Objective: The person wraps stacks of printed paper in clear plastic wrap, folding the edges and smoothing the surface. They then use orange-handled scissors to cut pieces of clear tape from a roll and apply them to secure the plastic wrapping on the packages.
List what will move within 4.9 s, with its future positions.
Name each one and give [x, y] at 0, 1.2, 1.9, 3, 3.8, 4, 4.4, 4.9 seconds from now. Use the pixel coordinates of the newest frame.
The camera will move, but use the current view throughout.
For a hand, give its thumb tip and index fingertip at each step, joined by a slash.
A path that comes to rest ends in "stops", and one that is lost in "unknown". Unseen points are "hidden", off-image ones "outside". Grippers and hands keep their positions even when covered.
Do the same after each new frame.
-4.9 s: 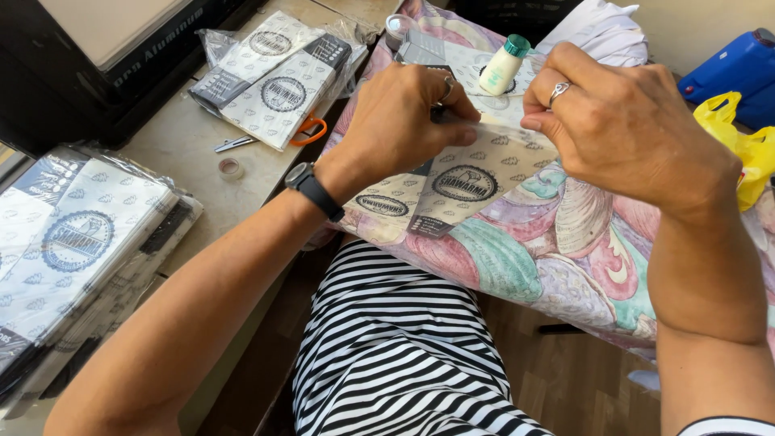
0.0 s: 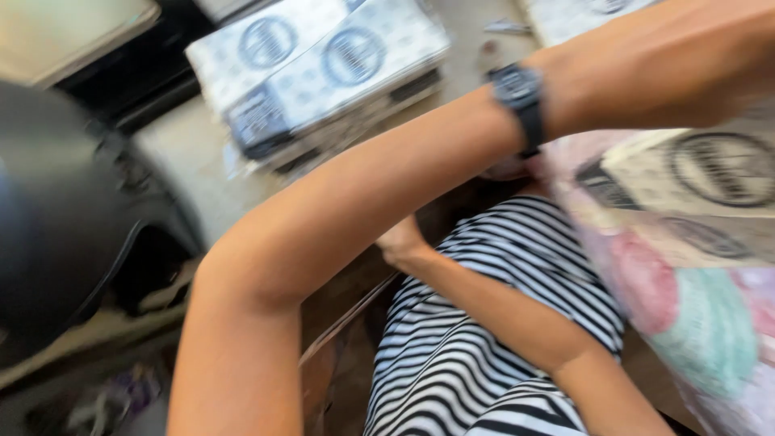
plastic-wrapped pack of printed paper: [702, 170] [747, 160] [733, 184] [654, 204] [651, 214] [653, 212] [611, 200] [646, 110]
left hand: outside outside outside [713, 221]/[720, 181] [710, 208]/[733, 164] [639, 162]/[603, 126] [561, 156]/[540, 133] [547, 120]/[517, 98]
right hand: [317, 243]/[323, 208] outside [774, 103]/[766, 130] [723, 237]/[745, 189] [720, 238]/[755, 186] [769, 235]/outside [725, 239]/[721, 222] outside

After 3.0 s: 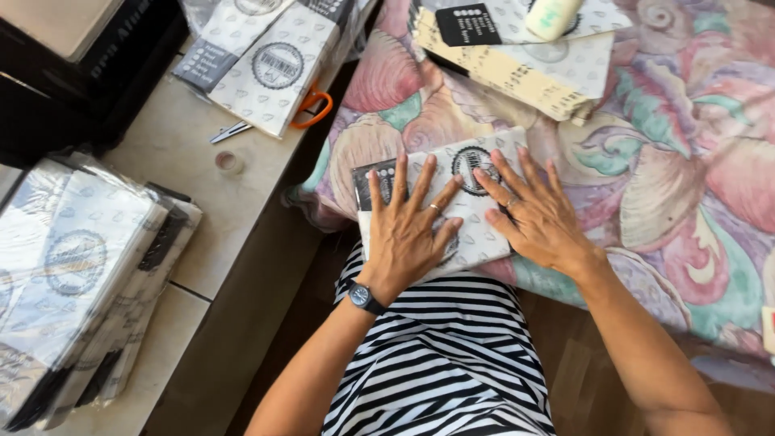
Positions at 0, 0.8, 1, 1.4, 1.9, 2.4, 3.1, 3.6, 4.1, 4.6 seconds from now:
plastic-wrapped pack of printed paper: [446, 200] [452, 207] [457, 200] [426, 209] [389, 142] [287, 44] [286, 71] [300, 64] stops
left hand: [463, 215]/[457, 174] [450, 211]/[450, 162] [388, 199]/[350, 182] [336, 224]/[314, 211] [287, 221]/[269, 201] [195, 234]/[156, 197] [33, 422]/outside [15, 422]/outside [103, 339]/[43, 333] [129, 369]/[103, 358]
right hand: [489, 211]/[477, 170] [493, 208]/[489, 156] [525, 183]/[542, 175] [505, 199]/[499, 182] [452, 104]/[455, 65] [230, 87]/[228, 84] [235, 153]/[232, 129] [172, 210]/[170, 193] [171, 200]/[182, 197] [260, 153]/[257, 152]

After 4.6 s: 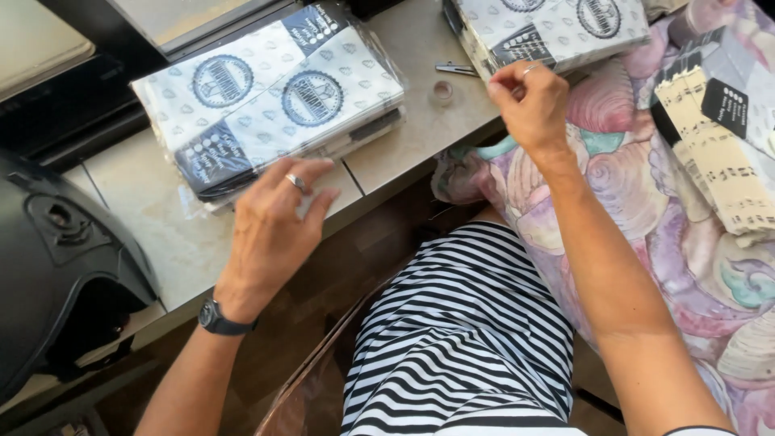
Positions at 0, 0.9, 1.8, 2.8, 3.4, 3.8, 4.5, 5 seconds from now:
small roll of clear tape: [442, 92] [378, 242] [373, 274] [350, 249] stops
orange-handled scissors: [466, 70] [466, 70] [466, 70] [466, 70] [466, 70] [466, 70] [526, 62] [515, 88]
left hand: [333, 189]/[329, 167] [372, 259]/[366, 243] [363, 270]/[366, 261] [357, 255]/[353, 250] [346, 258]/[351, 256] [347, 258]/[354, 260] stops
right hand: [488, 84]/[488, 83] [374, 258]/[374, 251] [367, 248]/[370, 248] [317, 215]/[322, 205] [516, 70]/[508, 67] [574, 89]/[570, 73] [549, 69]/[561, 61] [524, 104]/[536, 82]

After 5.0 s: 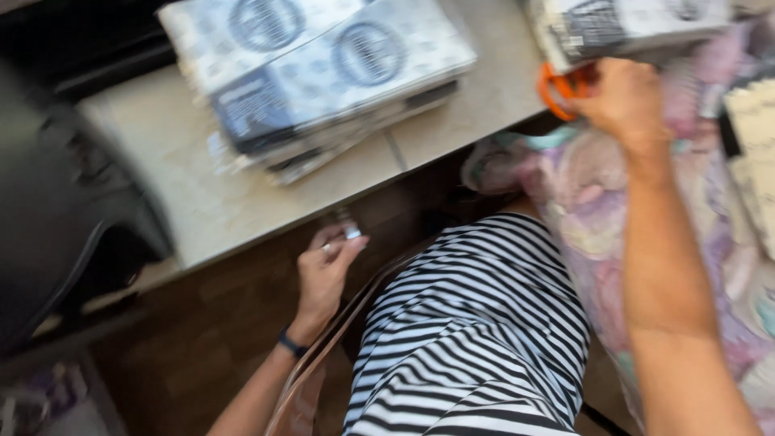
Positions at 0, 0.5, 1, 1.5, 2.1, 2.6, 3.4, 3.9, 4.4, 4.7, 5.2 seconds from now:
small roll of clear tape: [351, 231] [353, 256] [348, 262] [346, 262] [360, 272] [373, 253] [360, 244] [359, 241] [362, 251] [361, 255] [362, 258]
orange-handled scissors: [563, 87] [522, 236] [406, 225] [410, 221] [460, 172] [454, 122] [454, 122] [459, 121] [482, 173] [443, 221] [423, 223]
left hand: [359, 241]/[363, 241] [350, 243]/[348, 238] [347, 247]/[348, 246] [346, 247]/[346, 248] [367, 258]/[365, 259] [381, 261]/[377, 240] [358, 227]/[358, 232] [352, 230]/[355, 222] [362, 236]/[364, 244] [361, 242]/[358, 235] [363, 244]/[358, 240]
right hand: [562, 105]/[578, 83] [555, 249]/[537, 214] [440, 236]/[453, 223] [431, 234]/[450, 222] [487, 189]/[469, 158] [418, 187]/[411, 183] [330, 199]/[334, 191] [500, 113]/[478, 93] [510, 191]/[503, 162] [461, 238]/[460, 213] [439, 231]/[442, 218]

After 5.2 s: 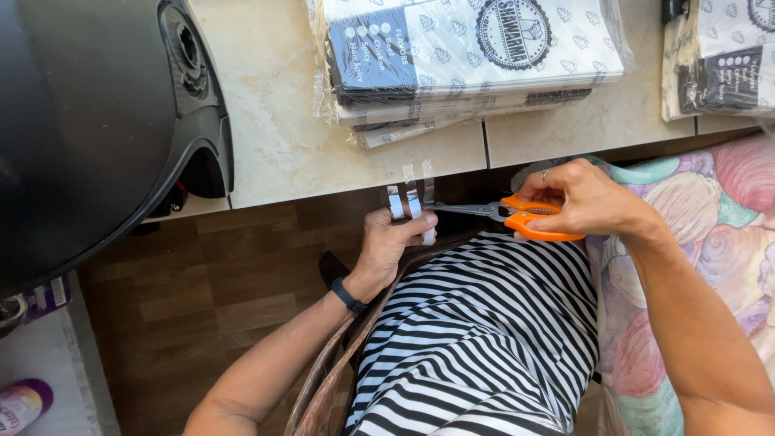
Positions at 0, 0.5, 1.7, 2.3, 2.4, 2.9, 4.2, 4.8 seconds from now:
small roll of clear tape: [429, 233] [445, 230] [445, 215] [448, 208] [443, 207] [446, 221] [439, 233] [454, 229]
orange-handled scissors: [509, 213] [698, 259] [708, 260] [708, 260] [708, 260] [690, 256] [556, 217] [701, 282]
left hand: [435, 218]/[428, 213] [453, 239]/[451, 222] [451, 199]/[445, 203] [447, 200]/[448, 190] [446, 205]/[446, 189] [451, 207]/[452, 215] [445, 219]/[441, 220] [461, 239]/[458, 217]
right hand: [523, 225]/[523, 212] [679, 275]/[715, 261] [438, 167]/[444, 165] [573, 164]/[580, 169] [675, 228]/[691, 217] [672, 291]/[705, 273] [571, 245]/[572, 207] [599, 241]/[603, 225]

